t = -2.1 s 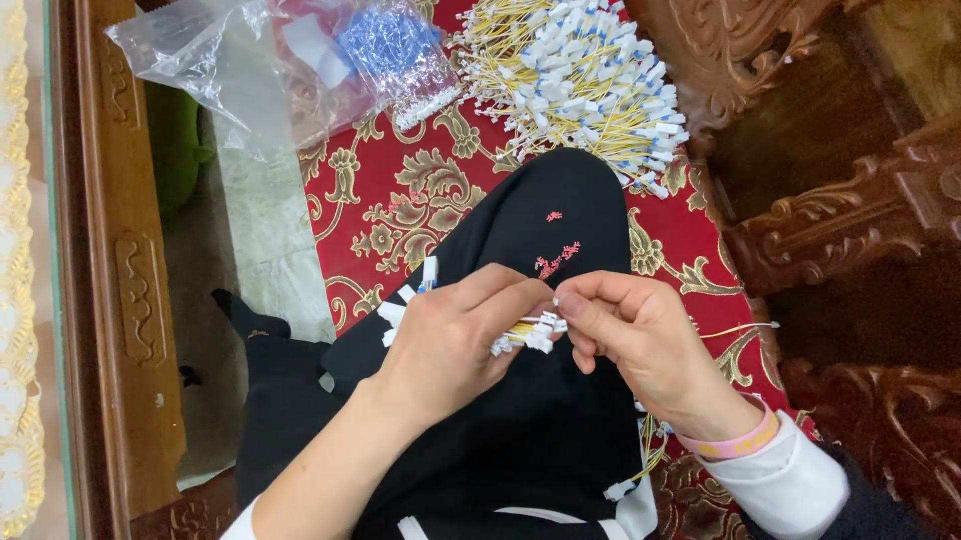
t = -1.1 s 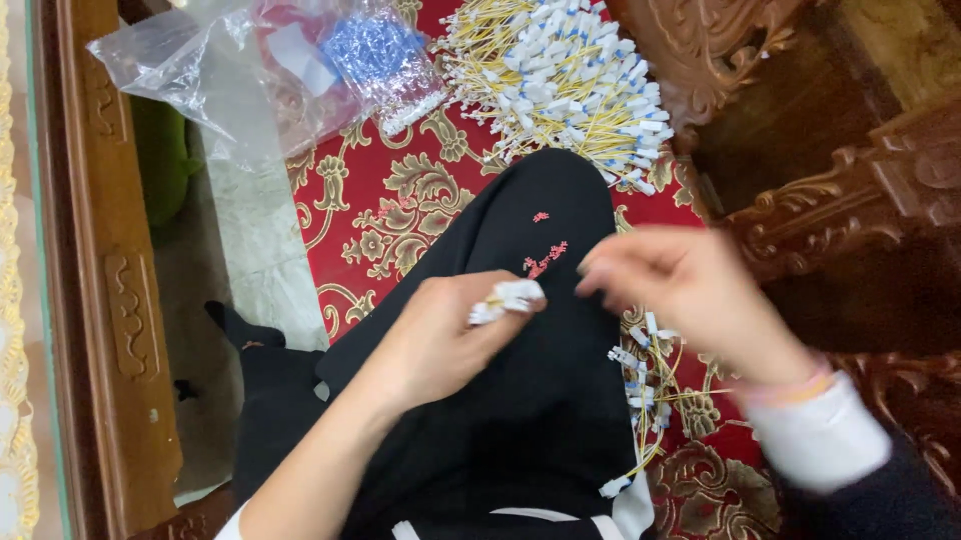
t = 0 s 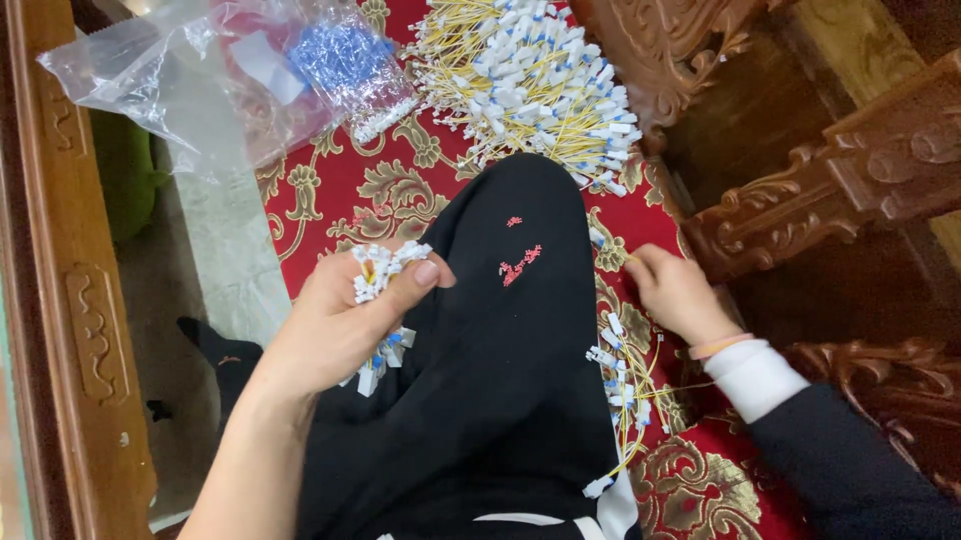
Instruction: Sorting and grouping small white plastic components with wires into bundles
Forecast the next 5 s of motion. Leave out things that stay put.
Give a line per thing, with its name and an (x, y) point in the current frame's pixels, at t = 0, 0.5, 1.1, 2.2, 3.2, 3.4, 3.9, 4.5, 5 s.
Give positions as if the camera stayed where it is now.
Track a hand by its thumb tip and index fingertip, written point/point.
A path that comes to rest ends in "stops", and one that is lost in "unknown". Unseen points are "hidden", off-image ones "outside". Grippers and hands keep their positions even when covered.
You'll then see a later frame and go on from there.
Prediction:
bundle of yellow wires with white connectors: (383, 297) (409, 289) (468, 219) (496, 275) (454, 317) (456, 321) (470, 331) (452, 294) (488, 323)
yellow wire with white connectors: hidden hidden (555, 332) (525, 298) (490, 307) (494, 304) (502, 315) (439, 364) hidden
left hand: (428, 273)/(440, 288) (458, 278)/(462, 285) (503, 214)/(502, 206) (509, 290)/(515, 256) (480, 318)/(505, 282) (476, 324)/(501, 288) (486, 317)/(511, 299) (481, 299)/(500, 295) (511, 331)/(520, 315)
right hand: (630, 271)/(636, 272) (622, 282)/(624, 271) (573, 330)/(558, 320) (555, 288)/(547, 277) (534, 288)/(520, 282) (522, 295)/(507, 292) (526, 292)/(511, 295) (586, 289)/(570, 282) (611, 347)/(611, 336)

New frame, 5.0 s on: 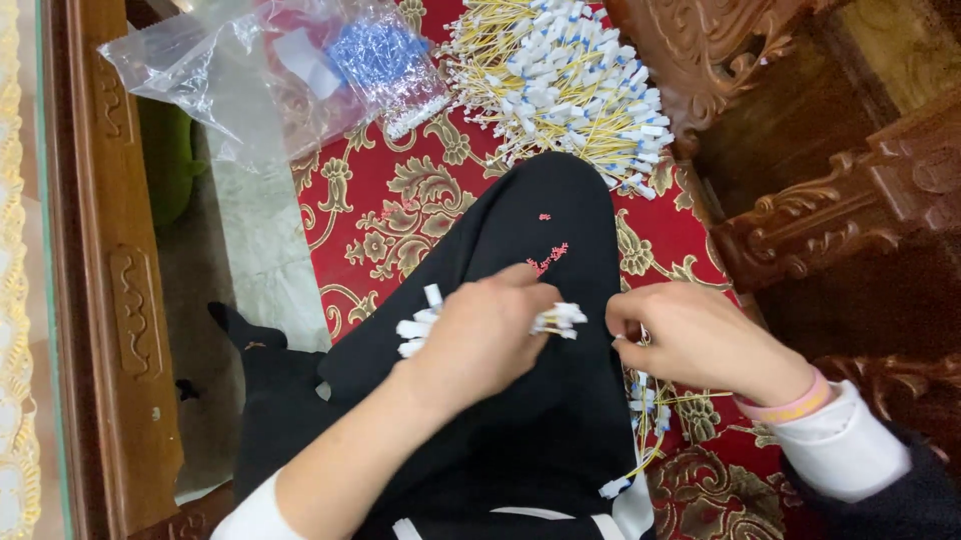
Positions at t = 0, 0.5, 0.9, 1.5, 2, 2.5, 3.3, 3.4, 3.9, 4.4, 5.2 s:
bundle of yellow wires with white connectors: (510, 321) (523, 310) (531, 293) (515, 308) (506, 325) (505, 328) (418, 279) (413, 270) (495, 223) (497, 221) (510, 266)
yellow wire with white connectors: hidden hidden (550, 345) (570, 297) (551, 303) (552, 310) (455, 316) (435, 308) hidden hidden hidden
yellow wire with white connectors: hidden hidden hidden hidden hidden hidden (645, 326) (645, 326) (646, 294) (646, 261) (560, 299)
left hand: (533, 330)/(543, 314) (537, 316)/(549, 291) (551, 314)/(566, 284) (546, 315)/(566, 292) (521, 331)/(550, 296) (545, 319)/(557, 296) (465, 247)/(479, 275) (456, 229)/(470, 261) (523, 225)/(535, 213) (506, 237)/(511, 219) (528, 284)/(547, 258)
right hand: (632, 350)/(632, 340) (669, 307)/(652, 297) (596, 309)/(580, 304) (595, 295)/(584, 281) (584, 298)/(563, 301) (583, 299)/(562, 303) (687, 279)/(687, 276) (663, 305)/(684, 312) (621, 309)/(624, 302) (669, 283)/(660, 249) (631, 313)/(608, 308)

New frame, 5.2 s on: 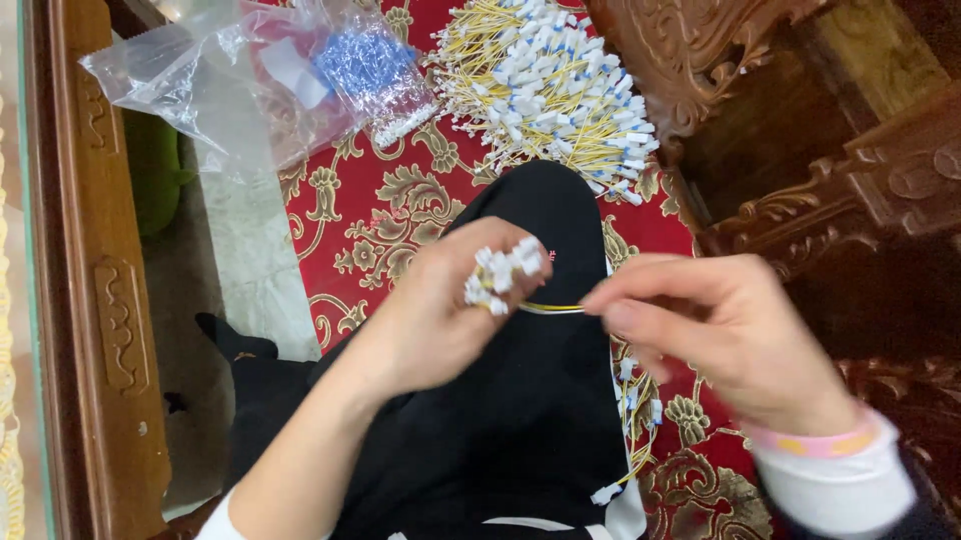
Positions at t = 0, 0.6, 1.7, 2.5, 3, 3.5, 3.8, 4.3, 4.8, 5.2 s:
bundle of yellow wires with white connectors: (500, 276) (504, 328) (477, 323) (481, 339) (481, 343) (489, 299) (447, 300) (392, 267) (474, 245) (508, 263)
yellow wire with white connectors: (550, 309) (548, 308) (534, 308) (532, 317) (526, 322) (509, 318) hidden hidden hidden hidden
yellow wire with white connectors: hidden hidden hidden hidden hidden hidden hidden hidden (690, 267) (546, 321)
left hand: (518, 294)/(536, 268) (540, 336)/(551, 289) (505, 329)/(524, 301) (502, 346)/(528, 307) (516, 341)/(537, 310) (527, 333)/(528, 299) (465, 303)/(501, 300) (424, 227)/(444, 247) (497, 249)/(512, 223) (510, 284)/(540, 264)
right hand: (620, 322)/(597, 317) (580, 308)/(557, 298) (569, 317)/(559, 264) (562, 309)/(541, 310) (564, 316)/(547, 317) (546, 328)/(534, 319) (647, 270)/(634, 267) (665, 353)/(665, 344) (721, 252)/(713, 240) (616, 304)/(611, 291)

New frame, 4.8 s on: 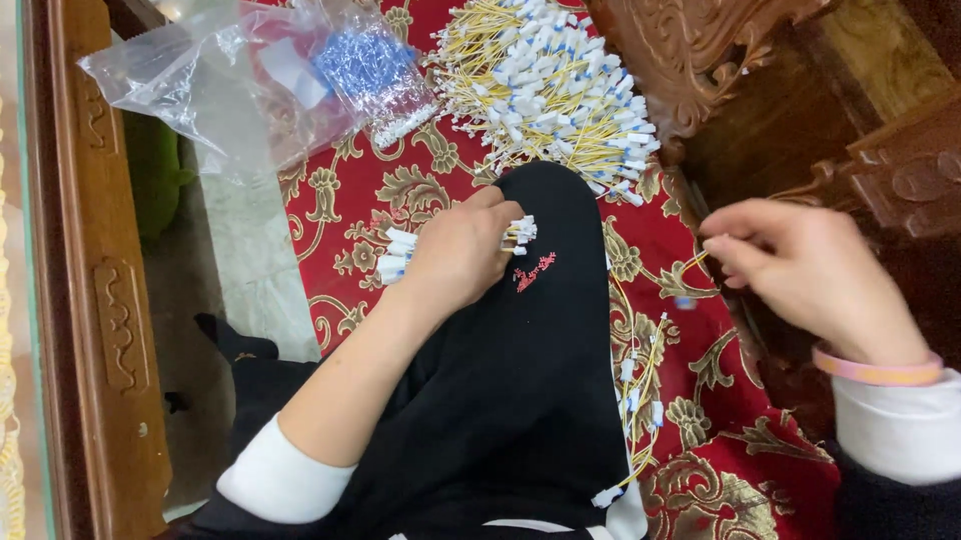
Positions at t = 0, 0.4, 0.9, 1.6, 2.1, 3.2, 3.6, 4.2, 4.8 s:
bundle of yellow wires with white connectors: (473, 245) (507, 263) (508, 319) (489, 327) (480, 335) (442, 274) (474, 249) (500, 258) (508, 294)
yellow wire with white connectors: (689, 267) (546, 321) (553, 315) (537, 300) (544, 308) hidden hidden hidden hidden
yellow wire with white connectors: hidden hidden hidden hidden hidden hidden (645, 254) (537, 314) (549, 292)
left hand: (496, 249)/(511, 223) (510, 284)/(540, 264) (544, 313)/(554, 281) (501, 333)/(534, 290) (521, 331)/(540, 300) (481, 289)/(482, 271) (499, 251)/(510, 230) (515, 275)/(535, 259) (545, 286)/(555, 266)
right hand: (720, 252)/(712, 240) (615, 304)/(611, 291) (579, 290)/(562, 292) (571, 288)/(554, 301) (572, 297)/(549, 302) (626, 348)/(643, 342) (686, 279)/(683, 279) (590, 299)/(573, 284) (572, 275)/(557, 270)

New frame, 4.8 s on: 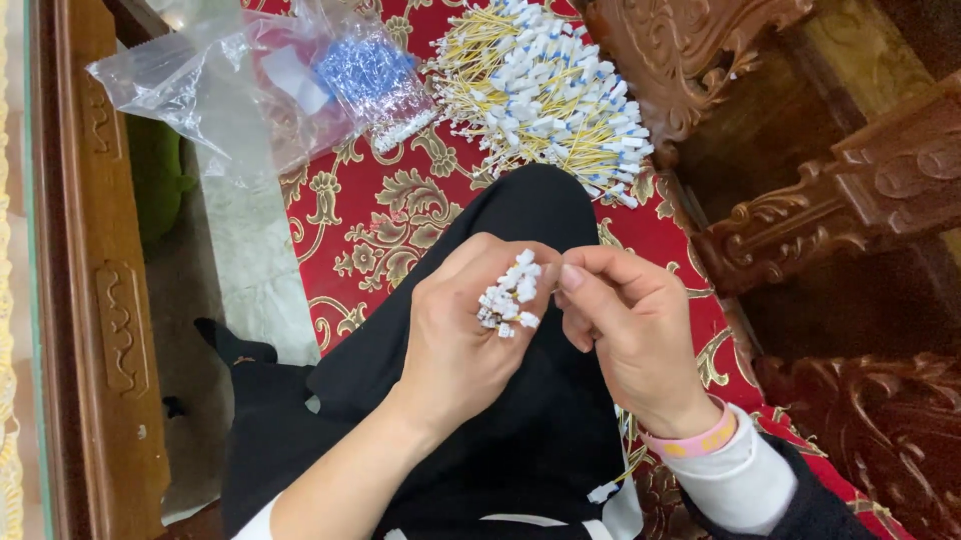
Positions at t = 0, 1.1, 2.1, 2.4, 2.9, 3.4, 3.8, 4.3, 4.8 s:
bundle of yellow wires with white connectors: (509, 295) (484, 333) (480, 287) (374, 290) (461, 293) (478, 244) (482, 239) (480, 234) (474, 240)
yellow wire with white connectors: (550, 294) (533, 301) (522, 283) (429, 332) hidden hidden hidden hidden hidden
yellow wire with white connectors: (644, 367) (644, 367) (644, 367) (644, 367) (647, 366) (635, 384) (553, 423) (515, 390) (511, 393)
left hand: (546, 287)/(556, 267) (521, 321)/(537, 284) (508, 296)/(521, 297) (424, 260)/(441, 278) (494, 289)/(496, 278) (500, 260)/(498, 234) (512, 250)/(502, 231) (500, 242)/(501, 227) (494, 243)/(496, 227)
right hand: (572, 277)/(557, 272) (558, 287)/(538, 296) (597, 275)/(576, 274) (667, 331)/(675, 340) (661, 311)/(661, 318) (675, 334)/(659, 341) (611, 371)/(599, 377) (569, 346)/(555, 353) (564, 347)/(551, 355)

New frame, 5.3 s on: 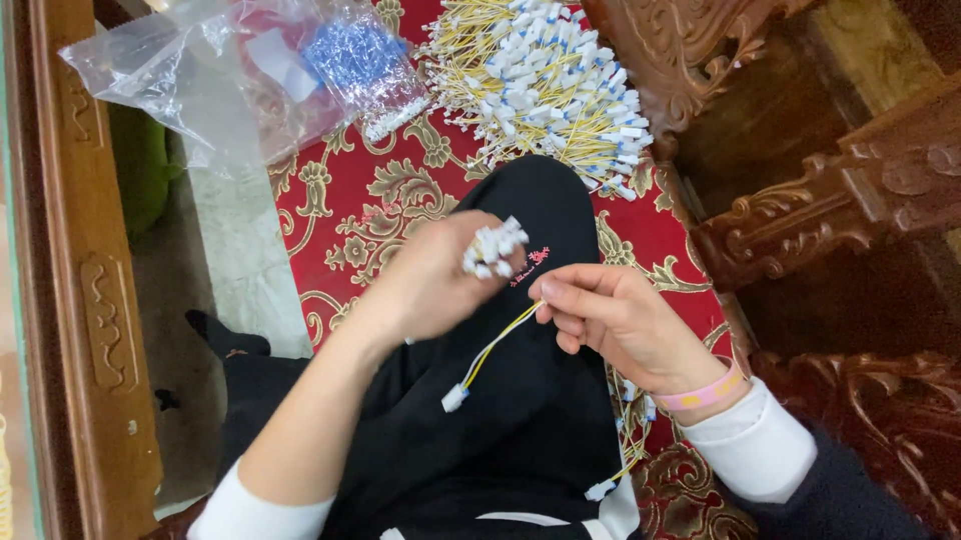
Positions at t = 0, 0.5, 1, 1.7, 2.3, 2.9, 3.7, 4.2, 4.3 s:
bundle of yellow wires with white connectors: (493, 251) (482, 292) (483, 308) (465, 301) (459, 299) (408, 281) (465, 241) (479, 228) (476, 232)
yellow wire with white connectors: (491, 345) (530, 301) (524, 292) (520, 302) (463, 364) hidden hidden hidden hidden
yellow wire with white connectors: hidden hidden hidden hidden hidden hidden (655, 371) (522, 344) (539, 365)
left hand: (505, 271)/(508, 245) (521, 295)/(537, 280) (508, 298)/(522, 275) (513, 312)/(525, 299) (509, 294)/(518, 300) (470, 260)/(463, 271) (492, 258)/(491, 230) (488, 248)/(474, 234) (488, 252)/(474, 229)
right hand: (549, 291)/(534, 294) (544, 286)/(526, 278) (549, 286)/(538, 285) (545, 296)/(532, 307) (614, 301)/(604, 302) (635, 324)/(639, 325) (677, 335)/(677, 339) (591, 309)/(575, 306) (578, 302)/(568, 306)

